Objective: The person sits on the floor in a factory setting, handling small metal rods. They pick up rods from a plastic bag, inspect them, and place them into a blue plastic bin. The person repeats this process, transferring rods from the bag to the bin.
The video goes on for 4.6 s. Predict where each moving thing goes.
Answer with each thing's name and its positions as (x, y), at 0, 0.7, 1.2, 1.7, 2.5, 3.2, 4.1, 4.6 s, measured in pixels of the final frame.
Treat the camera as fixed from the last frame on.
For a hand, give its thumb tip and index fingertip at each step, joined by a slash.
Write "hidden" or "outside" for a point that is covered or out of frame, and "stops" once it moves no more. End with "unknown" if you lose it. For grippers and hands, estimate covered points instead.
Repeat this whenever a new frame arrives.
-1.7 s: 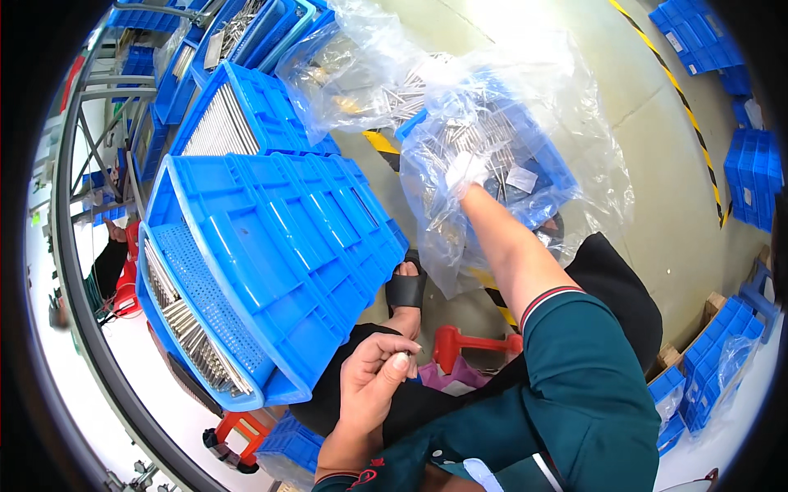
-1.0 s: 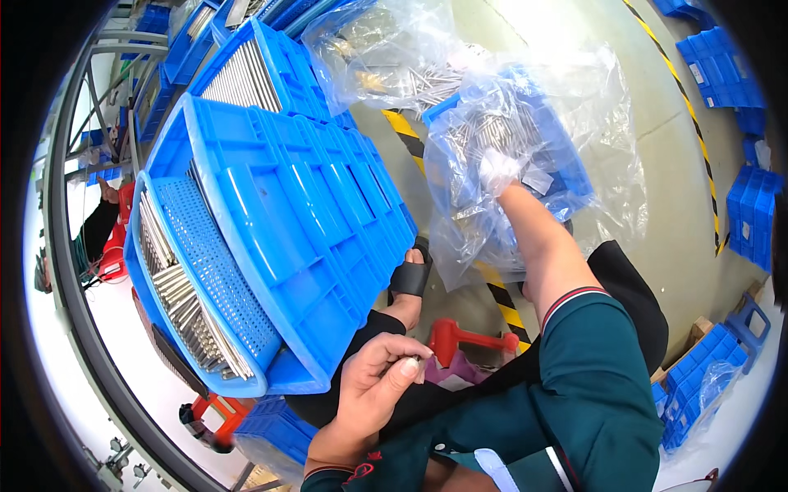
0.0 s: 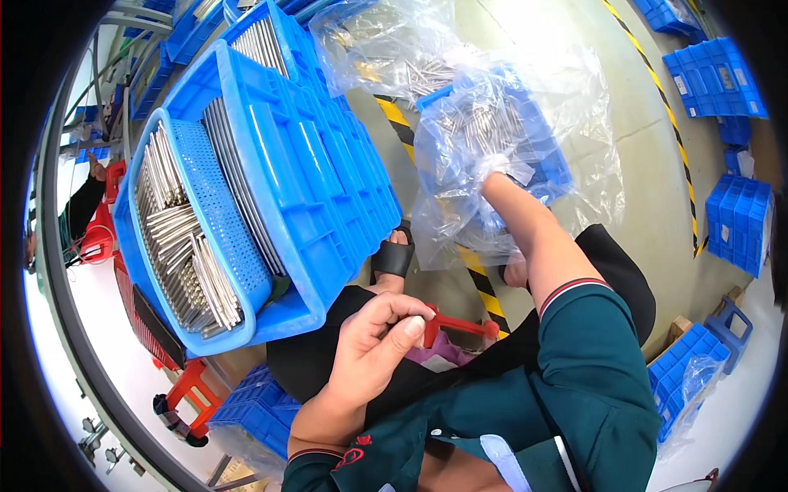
bunch of small metal rods: hidden (539, 180) (490, 273) (438, 271) (452, 267) (444, 289) (444, 294) (447, 300)
small metal gauge tool: hidden hidden hidden (383, 295) (394, 292) (402, 290) hidden hidden
left hand: (418, 322)/(426, 314) (422, 316)/(435, 310) (388, 290)/(407, 286) (368, 287)/(390, 292) (370, 283)/(385, 277) (382, 286)/(392, 283) (422, 301)/(418, 285) (409, 300)/(414, 291)
right hand: (477, 170)/(483, 166) (547, 196)/(551, 205) (489, 297)/(493, 290) (440, 296)/(455, 274) (456, 295)/(469, 270) (451, 314)/(463, 294) (446, 315)/(455, 288) (447, 318)/(463, 293)

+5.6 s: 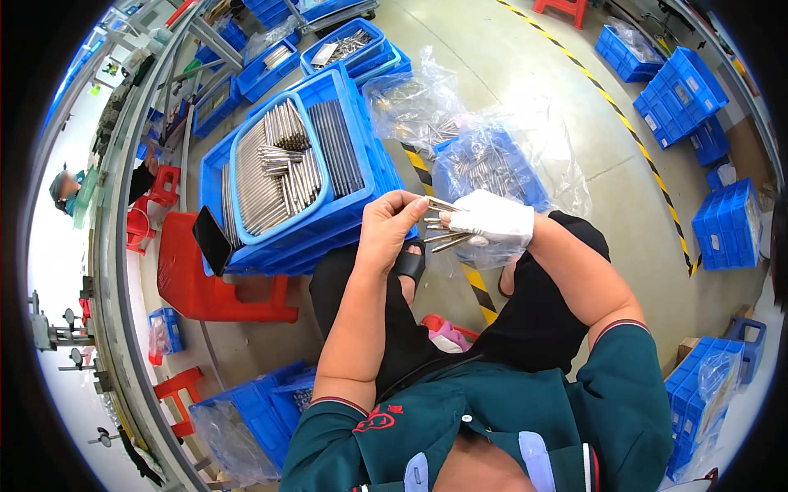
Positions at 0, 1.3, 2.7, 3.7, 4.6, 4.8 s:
bunch of small metal rods: (448, 221) (445, 220) (450, 236) (449, 205) (443, 194) (448, 226)
left hand: (425, 202)/(427, 205) (427, 202)/(430, 209) (432, 212)/(433, 210) (417, 177)/(433, 182) (416, 167)/(415, 177) (432, 175)/(424, 180)
right hand: (442, 223)/(457, 238) (438, 221)/(455, 232) (445, 236)/(463, 249) (440, 199)/(446, 210) (441, 174)/(444, 192) (442, 212)/(446, 235)

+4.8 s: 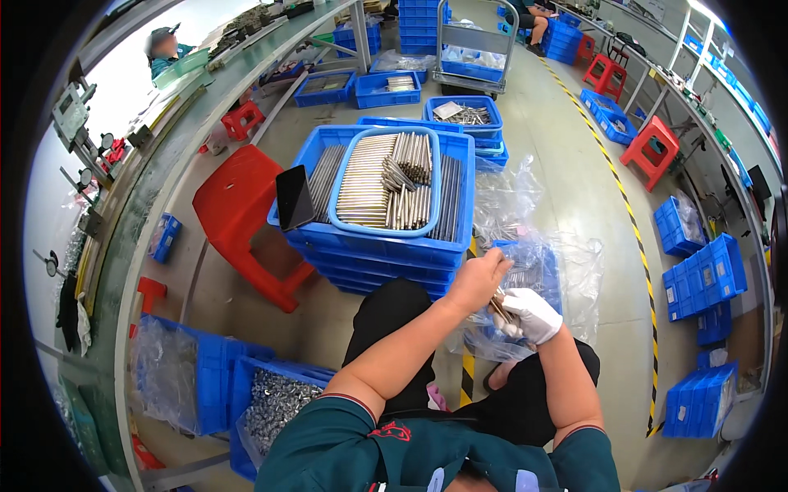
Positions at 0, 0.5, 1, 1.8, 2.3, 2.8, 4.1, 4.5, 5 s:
bunch of small metal rods: (500, 305) (495, 290) (515, 275) (515, 277) (514, 277) (514, 277) (514, 283) (509, 289) (506, 289)
small metal gauge tool: hidden hidden (494, 262) (494, 273) (496, 278) (496, 279) hidden hidden hidden
left hand: (509, 262)/(499, 262) (499, 253)/(492, 256) (489, 256)/(494, 269) (491, 266)/(497, 274) (492, 272)/(497, 276) (492, 272)/(500, 279) (496, 274)/(492, 280) stops
right hand: (504, 292)/(495, 311) (496, 293)/(489, 305) (514, 282)/(507, 293) (513, 285)/(510, 293) (516, 286)/(514, 282) (516, 286)/(514, 279) (514, 289)/(519, 291) stops

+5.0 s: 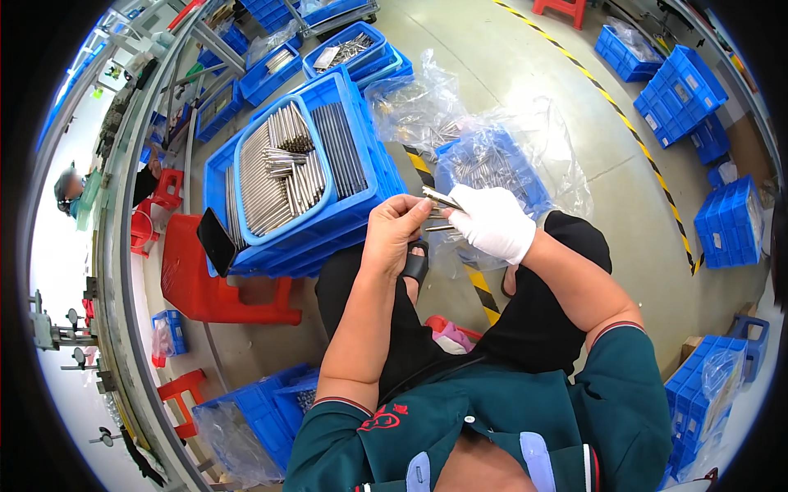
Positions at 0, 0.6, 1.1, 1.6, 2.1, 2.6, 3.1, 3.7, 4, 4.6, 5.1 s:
bunch of small metal rods: (445, 208) (453, 215) (454, 219) (451, 226) (449, 226) (450, 224) (449, 233) (450, 236) (449, 204) (396, 158) (302, 137)
left hand: (428, 202)/(429, 205) (417, 194)/(423, 202) (427, 209)/(430, 209) (426, 205)/(427, 206) (426, 207)/(425, 211) (426, 202)/(432, 204) (422, 202)/(426, 204) (427, 208)/(431, 210) (395, 191)/(411, 195) (403, 198)/(416, 206) (412, 201)/(421, 211)
right hand: (448, 213)/(461, 208) (451, 213)/(457, 226) (450, 222)/(459, 233) (450, 224)/(462, 239) (442, 226)/(457, 235) (444, 222)/(458, 233) (445, 233)/(460, 242) (446, 237)/(460, 243) (448, 213)/(456, 219) (403, 180)/(411, 163) (323, 124)/(325, 122)

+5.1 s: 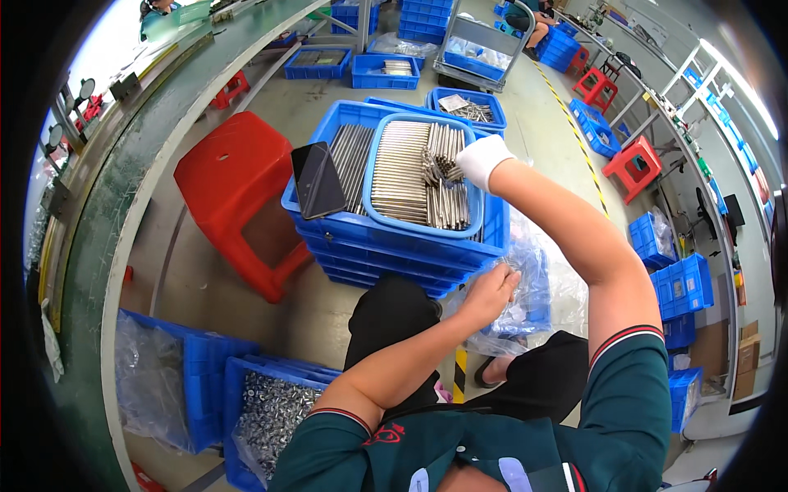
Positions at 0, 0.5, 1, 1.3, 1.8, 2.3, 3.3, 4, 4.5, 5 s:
left hand: (516, 275)/(510, 285) (517, 274)/(511, 282) (517, 270)/(511, 283) (517, 274)/(513, 284) (516, 277)/(510, 288) (519, 278)/(514, 288) (517, 284)/(515, 289) (524, 290)/(523, 297) (518, 294)/(515, 301) (514, 288)/(508, 299)
right hand: (477, 170)/(474, 169) (458, 170)/(458, 168) (477, 160)/(474, 160) (469, 168)/(467, 168) (457, 174)/(457, 175) (457, 171)/(448, 170) (534, 182)/(532, 176) (517, 319)/(518, 322) (496, 296)/(496, 297) (467, 281)/(466, 282)

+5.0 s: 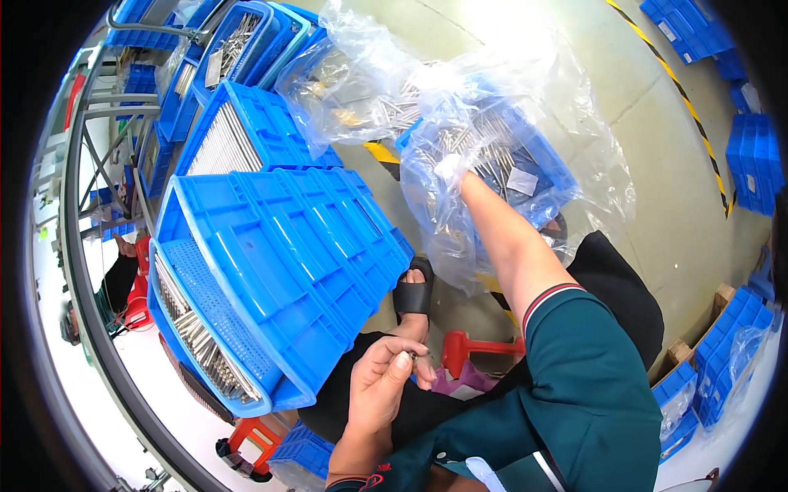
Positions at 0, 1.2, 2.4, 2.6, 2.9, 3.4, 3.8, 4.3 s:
small metal gauge tool: (411, 355) hidden (419, 362) (420, 360) (420, 361) (423, 365) (425, 369) (432, 363)
right hand: (438, 176)/(439, 174) (446, 186)/(446, 186) (472, 197)/(472, 197) (470, 192)/(471, 191) (469, 193)/(470, 193) (490, 199)/(491, 198) (485, 179)/(487, 178) (466, 204)/(466, 201)

